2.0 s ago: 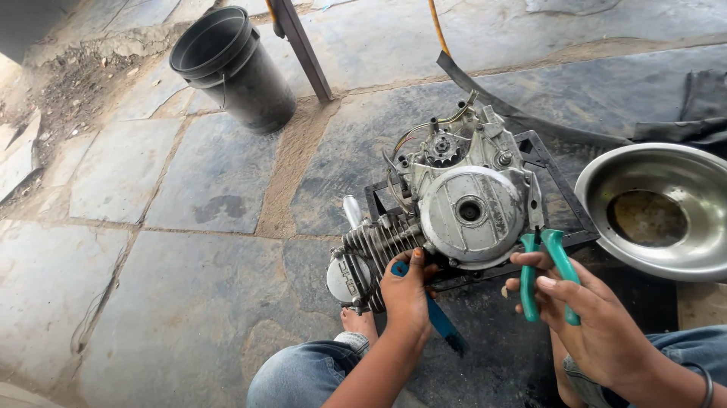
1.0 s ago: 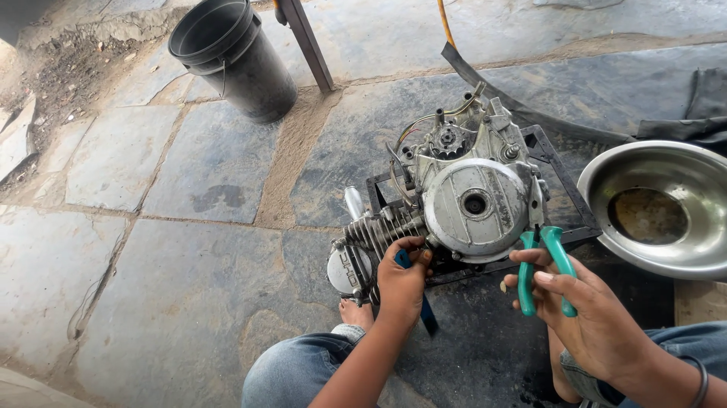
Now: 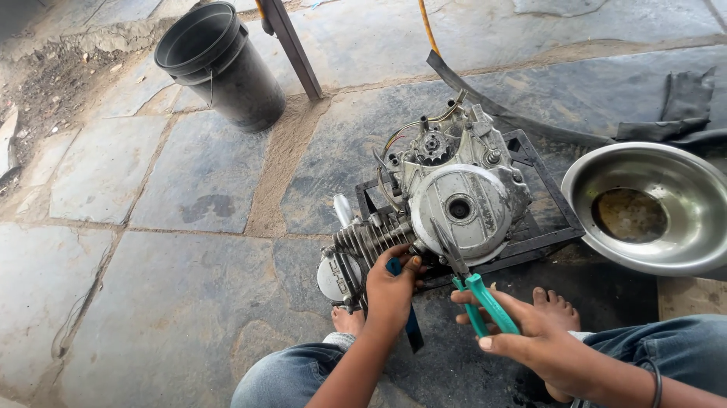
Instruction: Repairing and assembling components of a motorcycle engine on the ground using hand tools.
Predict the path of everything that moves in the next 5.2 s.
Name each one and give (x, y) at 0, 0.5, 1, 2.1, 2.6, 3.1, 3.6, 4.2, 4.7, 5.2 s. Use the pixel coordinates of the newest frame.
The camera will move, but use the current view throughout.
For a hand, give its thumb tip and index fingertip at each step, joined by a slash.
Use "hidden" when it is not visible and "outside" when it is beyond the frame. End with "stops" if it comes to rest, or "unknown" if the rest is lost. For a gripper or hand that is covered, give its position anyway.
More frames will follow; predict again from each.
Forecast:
green-handled needle-nose pliers: (470, 288) (471, 286) (493, 283) (487, 292) (490, 303) (491, 300) (485, 365) (451, 366) hidden hidden
blue hacksaw blade piece: (409, 315) (414, 307) (406, 263) (402, 262) (409, 258) (412, 282) (304, 289) (208, 325) (229, 317) (245, 335)
left hand: (418, 259)/(411, 246) (417, 254)/(415, 245) (423, 247)/(414, 235) (424, 250)/(417, 235) (419, 254)/(413, 236) (425, 251)/(420, 241) (277, 246)/(293, 241) (172, 281)/(194, 280) (192, 306)/(209, 307) (198, 333)/(215, 334)
right hand: (482, 338)/(463, 297) (482, 334)/(463, 297) (492, 337)/(475, 288) (498, 349)/(475, 302) (499, 358)/(477, 312) (504, 359)/(479, 313) (523, 390)/(498, 363) (468, 366)/(455, 358) (319, 310)/(312, 303) (315, 332)/(303, 329)

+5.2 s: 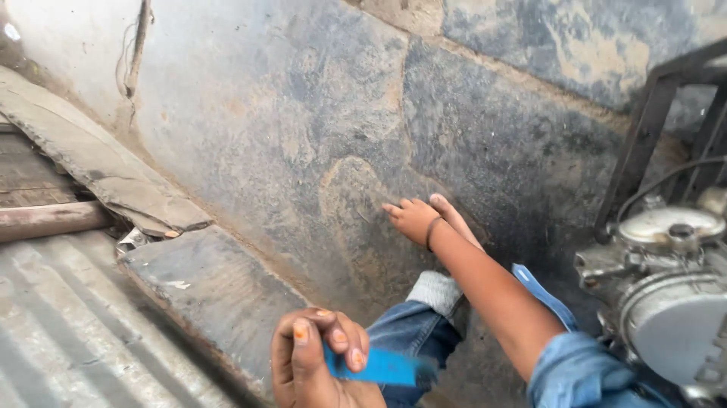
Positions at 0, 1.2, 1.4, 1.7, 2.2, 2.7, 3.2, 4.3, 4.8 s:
blue hacksaw blade piece: (378, 365) (382, 372) outside hidden hidden hidden hidden hidden outside
small dark cylindrical metal engine part: hidden (433, 207) (442, 268) outside outside outside hidden hidden hidden
left hand: (299, 329)/(323, 326) (324, 322)/(348, 321) (344, 366)/(370, 358) outside outside outside outside outside outside
right hand: (408, 222)/(393, 212) (423, 212)/(428, 201) (429, 275)/(431, 259) outside outside outside outside outside outside

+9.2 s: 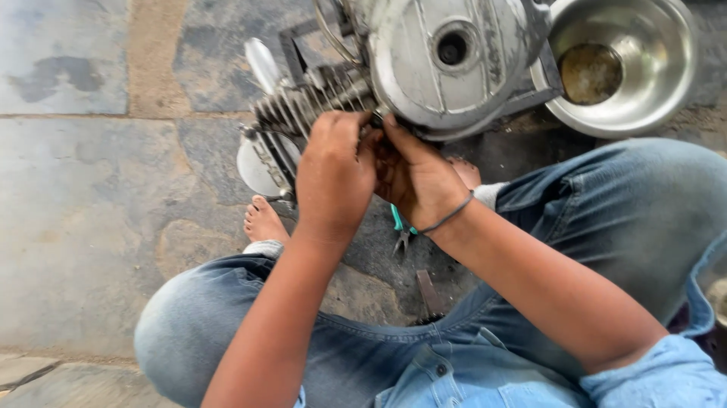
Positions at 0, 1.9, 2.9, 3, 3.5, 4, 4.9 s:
blue hacksaw blade piece: hidden hidden (360, 158) (351, 170) (341, 177) (341, 179) hidden
right hand: (391, 119)/(376, 133) (86, 319)/(98, 294) (540, 102)/(538, 93) (540, 126)/(537, 117) (480, 162)/(475, 146) (484, 162)/(480, 146) (521, 12)/(518, 11)

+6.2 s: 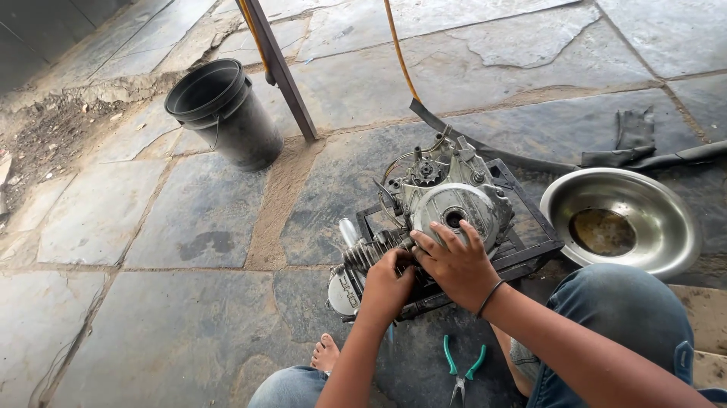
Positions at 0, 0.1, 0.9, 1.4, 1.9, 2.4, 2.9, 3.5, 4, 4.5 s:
blue hacksaw blade piece: (391, 331) hidden hidden hidden (409, 324) (381, 319) (406, 341) (431, 362) stops
small dark cylindrical metal engine part: hidden hidden hidden hidden hidden (428, 286) (410, 277) (417, 278) (409, 274) (414, 254)
left hand: (412, 268)/(407, 256) (413, 268)/(408, 256) (425, 263)/(411, 248) (425, 263)/(406, 236) (424, 259)/(412, 238) (377, 236)/(377, 232) (433, 319)/(430, 327) (405, 286)/(413, 281) (403, 278)/(404, 271) (413, 260)/(408, 250)
right hand: (428, 263)/(421, 254) (428, 262)/(420, 253) (452, 252)/(454, 235) (442, 297)/(442, 287) (434, 283)/(428, 281) (423, 294)/(423, 280) (411, 289)/(411, 268) (422, 285)/(416, 275) (413, 293)/(411, 269) (414, 304)/(411, 286)

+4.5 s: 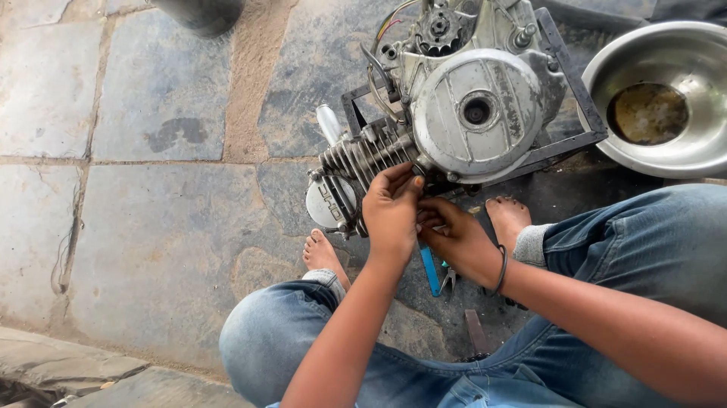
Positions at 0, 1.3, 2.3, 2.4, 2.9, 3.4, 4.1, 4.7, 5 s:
left hand: (418, 179)/(411, 166) (431, 181)/(420, 166) (422, 191)/(419, 167) (433, 187)/(422, 166) (438, 183)/(427, 169) (436, 181)/(414, 159) (423, 170)/(418, 170) (428, 172)/(419, 164) (427, 165)/(434, 174)
right hand: (419, 231)/(415, 208) (431, 209)/(425, 205) (431, 209)/(423, 207) (431, 211)/(423, 210) (434, 210)/(426, 208) (438, 202)/(429, 199) (439, 203)/(432, 202) (425, 221)/(421, 221) (424, 223)/(420, 222)

